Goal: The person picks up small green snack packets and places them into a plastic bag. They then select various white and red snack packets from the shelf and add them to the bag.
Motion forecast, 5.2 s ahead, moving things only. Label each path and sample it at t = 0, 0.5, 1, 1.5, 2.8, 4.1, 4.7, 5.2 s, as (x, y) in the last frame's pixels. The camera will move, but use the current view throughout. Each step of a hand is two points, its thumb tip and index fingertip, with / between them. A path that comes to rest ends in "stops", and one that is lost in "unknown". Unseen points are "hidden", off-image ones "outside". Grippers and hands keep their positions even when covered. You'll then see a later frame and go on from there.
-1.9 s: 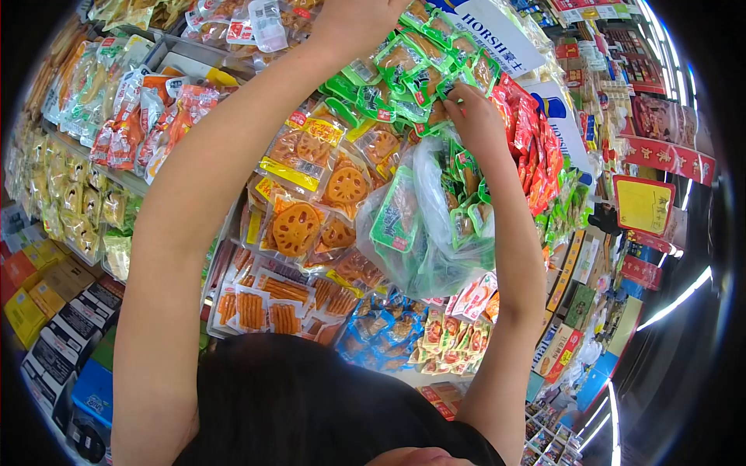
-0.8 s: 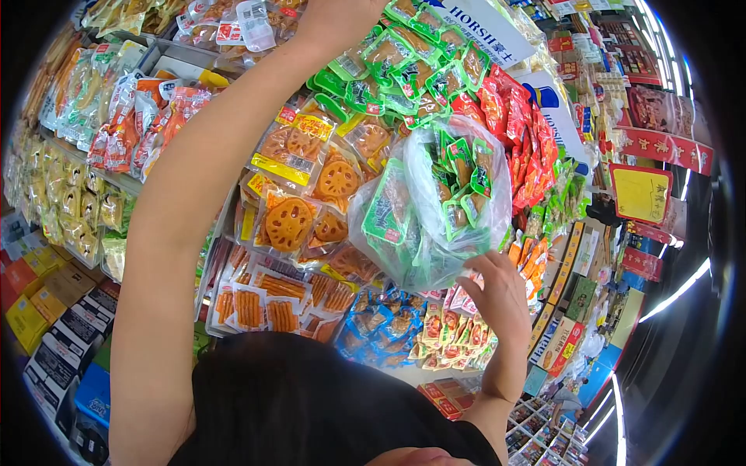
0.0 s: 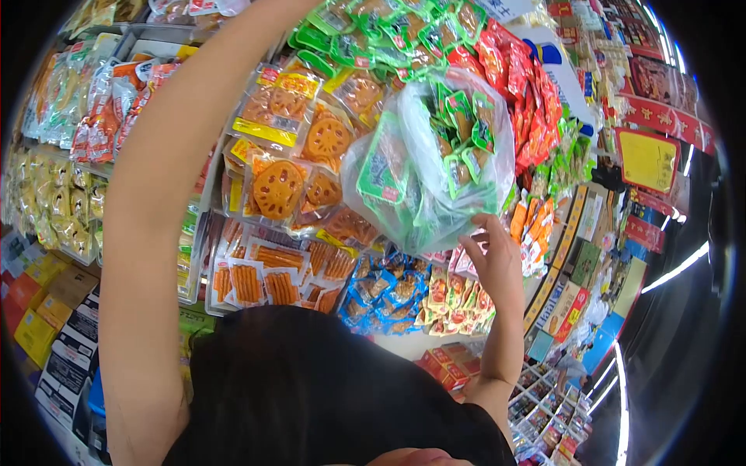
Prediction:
small green snack packet: hidden hidden hidden (479, 118) outside outside outside outside

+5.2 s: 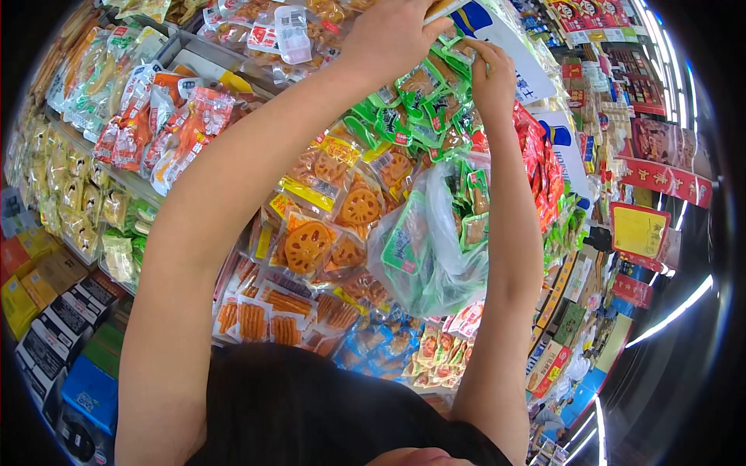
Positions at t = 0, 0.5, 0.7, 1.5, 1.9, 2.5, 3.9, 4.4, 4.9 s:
translucent plastic bag of green snack packets: (434, 236) (434, 236) (434, 236) (447, 251) (453, 250) (455, 259) (449, 246) (442, 247) (442, 247)
handful of green snack packets: hidden hidden hidden hidden hidden hidden (468, 214) (483, 220) (475, 209)
left hand: (446, 17)/(435, 1) (443, 17)/outside (447, 30)/outside (437, 242)/(461, 222) (431, 274)/(451, 254) (421, 292)/(440, 271) (442, 253)/(447, 232) (459, 203)/(493, 196) (466, 211)/(487, 195)
right hand: (479, 55)/(470, 41) (590, 358)/(610, 337) outside outside outside outside (457, 227)/(489, 212) (471, 231)/(491, 216) (477, 210)/(481, 199)

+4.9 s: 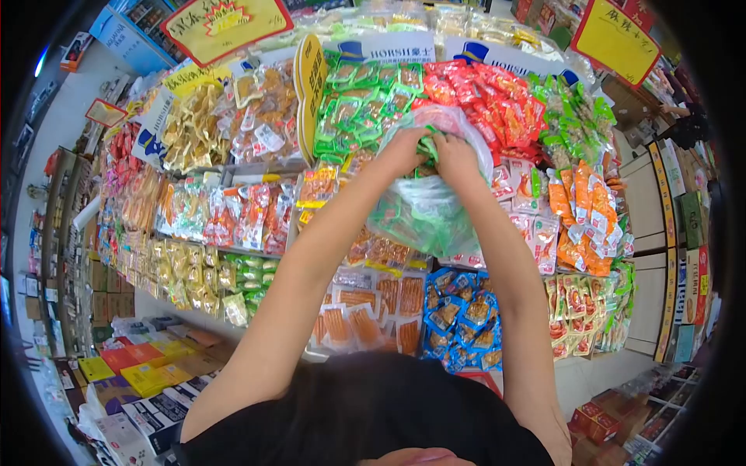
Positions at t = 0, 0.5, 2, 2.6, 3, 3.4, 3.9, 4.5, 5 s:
handful of green snack packets: (428, 149) (427, 136) (360, 113) stops
green-edged dried tofu packet: hidden hidden hidden hidden hidden hidden hidden (423, 166) (423, 121)
left hand: (427, 156)/(431, 134) (423, 138)/(421, 124) (343, 117)/(346, 104) (363, 134)/(363, 122) (393, 163)/(389, 141) (405, 179)/(401, 148) (365, 143)/(349, 116) (388, 165)/(380, 141) (421, 202)/(417, 190)
right hand: (441, 151)/(438, 141) (437, 143)/(436, 123) (384, 113)/(360, 87) (373, 113)/(368, 97) (405, 127)/(406, 111) (413, 156)/(417, 139) (404, 157)/(411, 132) (420, 178)/(419, 161) (433, 112)/(433, 114)

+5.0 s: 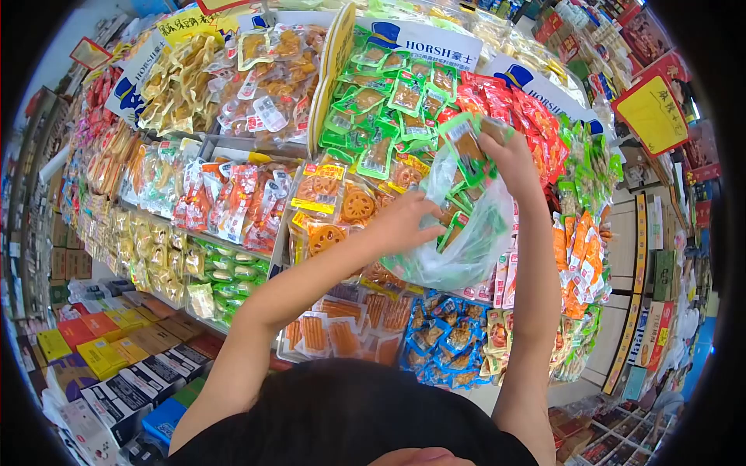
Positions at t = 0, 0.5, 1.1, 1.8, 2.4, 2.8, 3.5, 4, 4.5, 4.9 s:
green-edged dried tofu packet: (466, 146) (399, 143) (394, 154) stops
small green snack packet: hidden hidden (459, 187) (468, 171) (430, 108) (444, 113) stops
green-edged dried tofu packet: hidden hidden hidden hidden hidden hidden (439, 219) (464, 222) (437, 199) (457, 195)
left hand: (440, 233)/(436, 216) (438, 239)/(433, 233) (424, 222)/(420, 216) (416, 220)/(415, 214) (415, 220)/(414, 215) (416, 218)/(415, 213) (416, 220)/(414, 212) (417, 220)/(415, 213) (416, 221)/(413, 212) (451, 213)/(439, 182)
right hand: (480, 140)/(477, 140) (419, 120)/(419, 116) (452, 201)/(455, 183) (463, 180)/(461, 163) (444, 122)/(430, 102) (454, 185)/(454, 174) (436, 241)/(438, 197) (457, 235)/(462, 220) (426, 205)/(432, 174) (462, 195)/(461, 175)

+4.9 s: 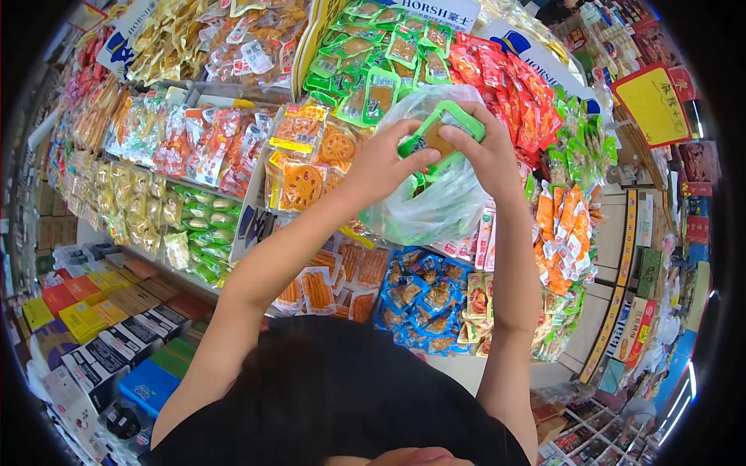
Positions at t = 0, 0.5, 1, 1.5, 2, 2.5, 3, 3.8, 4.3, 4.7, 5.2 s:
green-edged dried tofu packet: (441, 135) (371, 48) (377, 57) (380, 53) (380, 53) (380, 53) (380, 53) (380, 53) (380, 53) (380, 53) hidden
small green snack packet: hidden hidden (441, 151) (451, 134) (452, 74) (442, 70) stops
green-edged dried tofu packet: hidden hidden hidden hidden hidden hidden hidden (439, 155) (455, 150) (420, 69) (370, 21)
small green snack packet: hidden hidden hidden hidden hidden hidden hidden hidden hidden (429, 125) (458, 131)
left hand: (433, 150)/(422, 120) (378, 55)/(369, 61) (377, 75)/(373, 52) (432, 118)/(436, 107) (441, 189)/(442, 154) (444, 165)/(440, 146) (438, 160)/(434, 142) (438, 167)/(433, 149) (436, 164)/(437, 153) (424, 95)/(417, 86) (374, 23)/(365, 30)
right hand: (445, 129)/(445, 114) (439, 184)/(442, 153) (445, 183)/(438, 153) (457, 142)/(453, 129) (450, 77)/(450, 76) (449, 87)/(451, 80) (459, 116)/(456, 118) (452, 130)/(449, 142) (463, 151)/(460, 143) (445, 156)/(456, 122) (449, 157)/(457, 124)

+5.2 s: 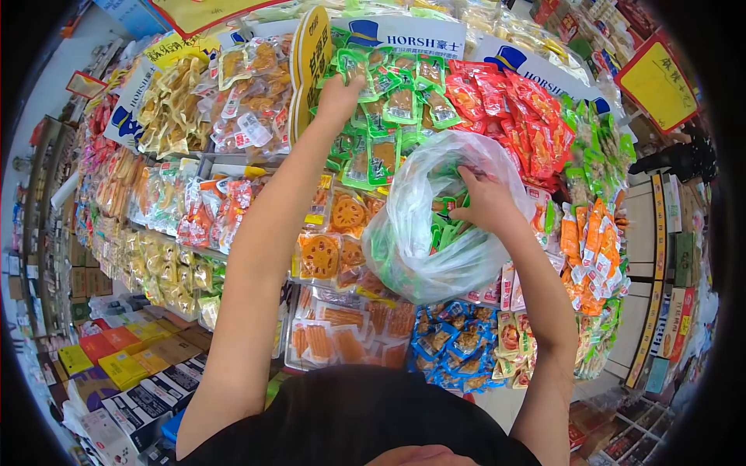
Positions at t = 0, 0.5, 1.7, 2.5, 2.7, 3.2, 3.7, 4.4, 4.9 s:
translucent plastic bag of green snack packets: (445, 219) (445, 219) (445, 219) (453, 233) (457, 235) (461, 242) (453, 240) (476, 260) (482, 331)
green-edged dried tofu packet: (356, 72) (357, 68) (372, 93) hidden hidden hidden hidden hidden hidden
left hand: (360, 74)/(354, 81) (378, 88)/(367, 64) (461, 248)/(454, 221) (492, 259)/(471, 227) (489, 275)/(483, 240) (501, 297)/(508, 248) (507, 271)/(486, 225) (498, 278)/(489, 236) (492, 340)/(478, 314)
right hand: (461, 204)/(464, 167) (480, 186)/(477, 166) (482, 244)/(485, 238) (496, 273)/(511, 246) (511, 261)/(510, 239) (518, 245)/(513, 224) (514, 263)/(507, 236) (542, 310)/(549, 285) (531, 344)/(533, 323)

